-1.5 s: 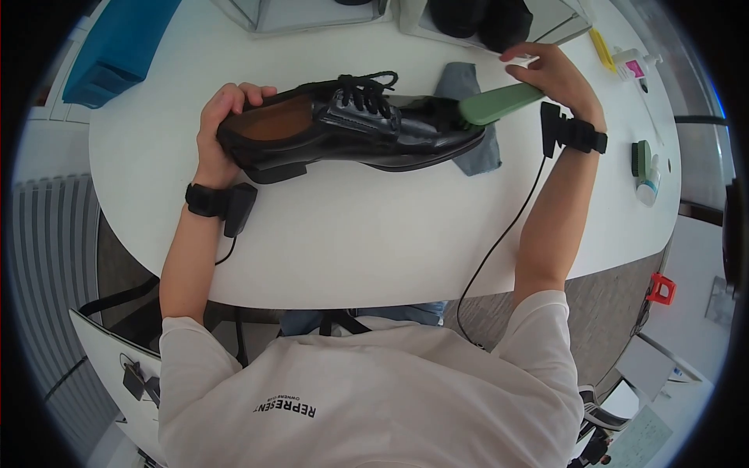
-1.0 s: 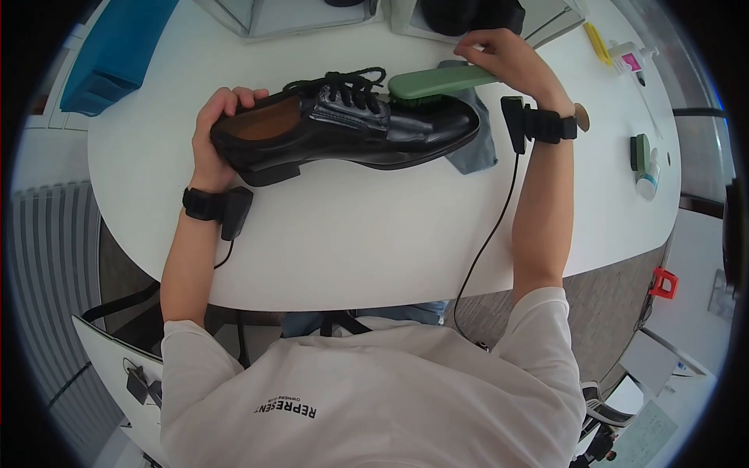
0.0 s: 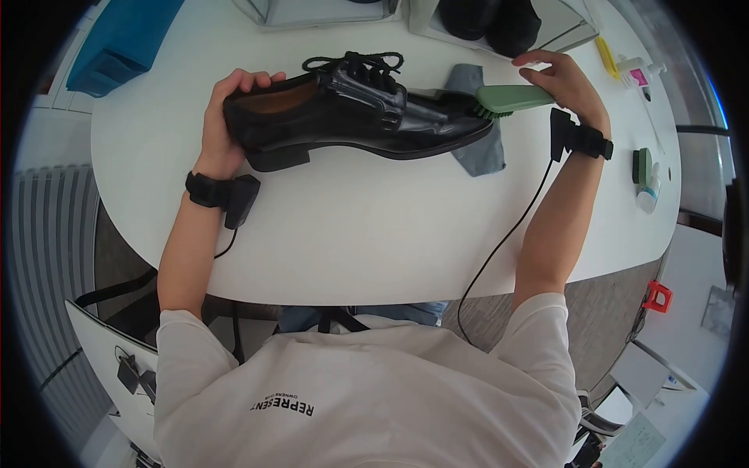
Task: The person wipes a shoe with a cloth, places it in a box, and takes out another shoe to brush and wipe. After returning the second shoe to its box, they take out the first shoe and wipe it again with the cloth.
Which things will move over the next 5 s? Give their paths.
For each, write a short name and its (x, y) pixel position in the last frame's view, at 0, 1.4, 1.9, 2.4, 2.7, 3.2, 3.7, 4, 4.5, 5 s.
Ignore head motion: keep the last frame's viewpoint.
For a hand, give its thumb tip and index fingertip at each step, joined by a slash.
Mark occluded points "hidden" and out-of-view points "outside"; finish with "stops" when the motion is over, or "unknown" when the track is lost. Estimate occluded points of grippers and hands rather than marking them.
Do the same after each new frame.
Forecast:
black leather dress shoe: (351, 115) (336, 85) (322, 91) (331, 110) (331, 100) (330, 94) (334, 94) (332, 97) (334, 99) (334, 108)
green long-handled shoe brush: (513, 98) (459, 32) (465, 36) (455, 26) (457, 29) (436, 26) (407, 53) (406, 49) (398, 64) (419, 42)
left hand: (232, 71)/(240, 91) (257, 83)/(263, 97) (267, 93)/(283, 82) (273, 94)/(297, 89) (273, 85)/(295, 85) (271, 83)/(293, 84) (277, 80)/(296, 83) (278, 85)/(304, 86) (278, 85)/(307, 90) (268, 85)/(306, 92)
right hand: (526, 73)/(521, 67) (497, 19)/(508, 38) (493, 57)/(468, 70) (490, 53)/(470, 50) (487, 60)/(474, 62) (475, 52)/(452, 56) (455, 68)/(438, 59) (456, 69)/(439, 61) (453, 69)/(438, 64) (465, 61)/(451, 54)

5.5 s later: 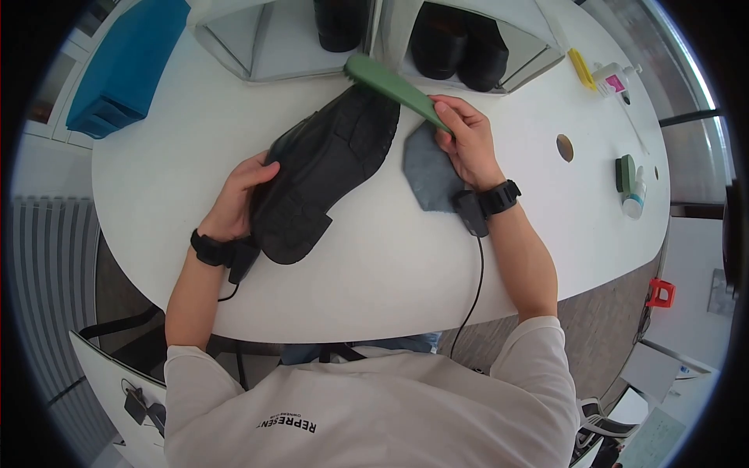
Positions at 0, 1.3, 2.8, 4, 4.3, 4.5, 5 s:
black leather dress shoe: (324, 166) (321, 158) (315, 154) stops
green long-handled shoe brush: (396, 89) (414, 75) (394, 111) (400, 75) (394, 91) (395, 89) (410, 79)
left hand: (275, 155)/(300, 157) (260, 150)/(285, 155) stops
right hand: (436, 105)/(424, 101) (455, 93)/(439, 91) (439, 110)/(426, 112) (440, 115)/(428, 97) (437, 119)/(425, 100) (441, 118)/(426, 101) (456, 106)/(440, 92)

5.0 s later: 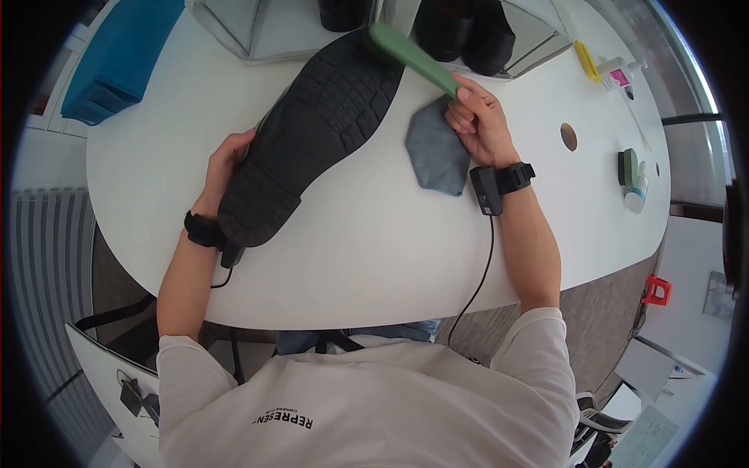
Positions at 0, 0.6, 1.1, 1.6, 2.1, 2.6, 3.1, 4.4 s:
black leather dress shoe: (310, 132) (312, 134) (312, 133) (304, 125) (308, 128) (296, 121) (301, 122) (305, 129)
green long-handled shoe brush: (414, 60) (393, 108) (388, 104) (395, 98) (382, 112) (403, 60) (417, 43) (418, 51)
right hand: (461, 88)/(446, 73) (441, 112)/(424, 95) (438, 116)/(422, 95) (439, 115)/(425, 94) (432, 116)/(419, 96) (443, 105)/(429, 86) (459, 83)/(443, 69) (459, 93)/(444, 78)

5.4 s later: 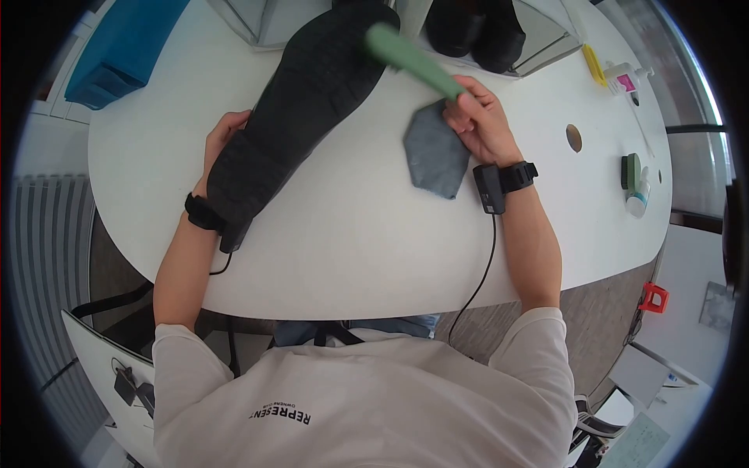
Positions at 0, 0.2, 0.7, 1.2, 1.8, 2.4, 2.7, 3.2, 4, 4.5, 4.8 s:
black leather dress shoe: (300, 109) (304, 109) (305, 105) (308, 111) (308, 111) (309, 112) (314, 117) (319, 117) (306, 117) (294, 101) (294, 102)
green long-handled shoe brush: (414, 62) (432, 40) (374, 142) (389, 85) (388, 79) (388, 85) (378, 99) (362, 128) (373, 96) (369, 115) (370, 104)
gray-blue cloth: (437, 149) (438, 145) (442, 152) (436, 148) (432, 149) (435, 152) (434, 153) (430, 156) (423, 160) stops
left hand: (243, 114)/(264, 115) (244, 113)/(265, 116) (247, 110)/(268, 113) (256, 105)/(280, 107) (256, 105)/(277, 109) (256, 107)/(283, 108) (262, 109)/(288, 113) (267, 106)/(291, 114) (255, 110)/(280, 111) (243, 108)/(265, 109) (257, 120)/(268, 102)
right hand: (459, 98)/(444, 82) (468, 84)/(458, 68) (427, 138)/(422, 131) (447, 104)/(428, 82) (436, 105)/(425, 106) (444, 103)/(432, 112) (432, 116)/(428, 124) (420, 124)/(412, 125) (425, 115)/(420, 124) (421, 121)/(422, 132) (422, 115)/(419, 126)

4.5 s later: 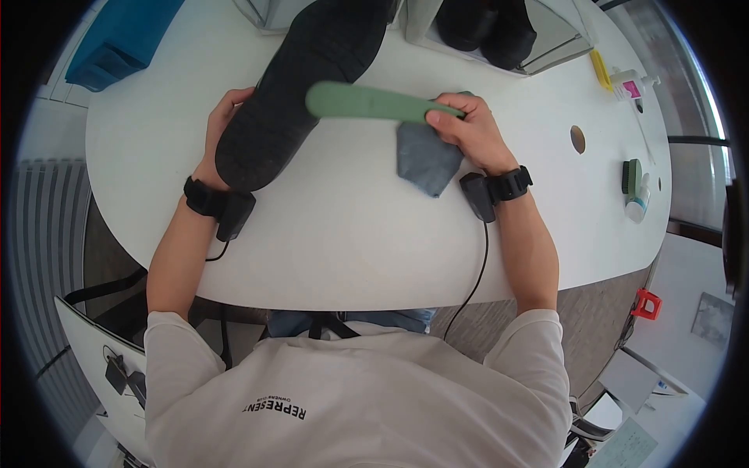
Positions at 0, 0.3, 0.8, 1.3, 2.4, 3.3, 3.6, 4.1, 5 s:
black leather dress shoe: (298, 88) (299, 89) (312, 100) (311, 102) (308, 96) (299, 88) (289, 80) (275, 78) (280, 79)
green long-handled shoe brush: (374, 105) (376, 94) (360, 104) (350, 89) (334, 96) (345, 77) (335, 109) (350, 85) (349, 86)
gray-blue cloth: (429, 152) (428, 151) (421, 151) (413, 156) (401, 171) (397, 164) (395, 164) (388, 165) (382, 158)
left hand: (246, 93)/(269, 94) (259, 105)/(272, 88) (259, 93)/(283, 95) (257, 94)/(281, 97) (252, 94)/(276, 95) (246, 91)/(271, 93) (239, 90)/(261, 92) (231, 89)/(254, 90) (233, 87)/(258, 90)
right hand: (427, 113)/(427, 125) (428, 108)/(425, 119) (419, 110)/(419, 124) (413, 108)/(415, 136) (394, 119)/(401, 155) (398, 116)/(408, 154) (395, 121)/(410, 156) (398, 117)/(406, 145) (406, 117)/(394, 129)

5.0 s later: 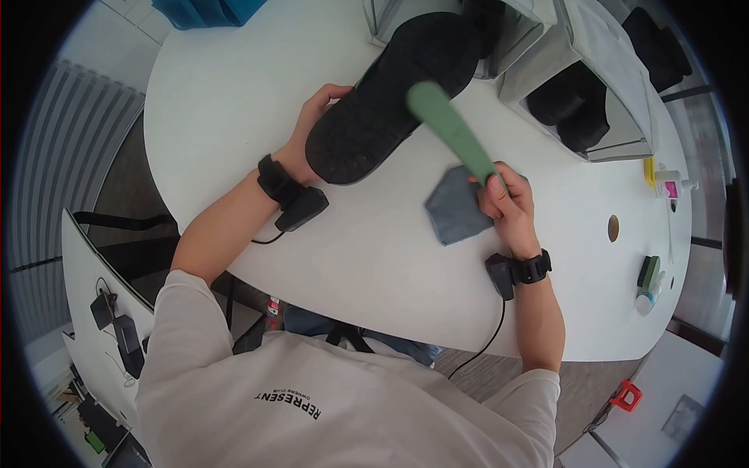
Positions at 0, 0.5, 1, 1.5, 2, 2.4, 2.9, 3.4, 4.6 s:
black leather dress shoe: (392, 97) (392, 98) (400, 108) (402, 108) (414, 134) (409, 127) (393, 105) (409, 125) (409, 121)
green long-handled shoe brush: (451, 129) (453, 130) (443, 144) (437, 141) (426, 141) (428, 144) (439, 150) (428, 146) (433, 146)
gray-blue cloth: (460, 205) (458, 204) (457, 204) (457, 202) (461, 204) (459, 205) (464, 207) (464, 207) (479, 205)
left hand: (343, 86)/(369, 99) (344, 86)/(374, 102) (353, 90)/(383, 104) (353, 92)/(383, 107) (371, 107)/(392, 123) (361, 102)/(387, 117) (345, 94)/(371, 107) (363, 100)/(385, 115) (357, 100)/(381, 113)
right hand: (492, 176)/(476, 181) (492, 171)/(484, 151) (472, 193)/(475, 155) (483, 187)/(470, 162) (472, 193)/(462, 164) (476, 193)/(465, 165) (490, 195)/(476, 167) (474, 196)/(463, 165) (482, 192)/(470, 166)

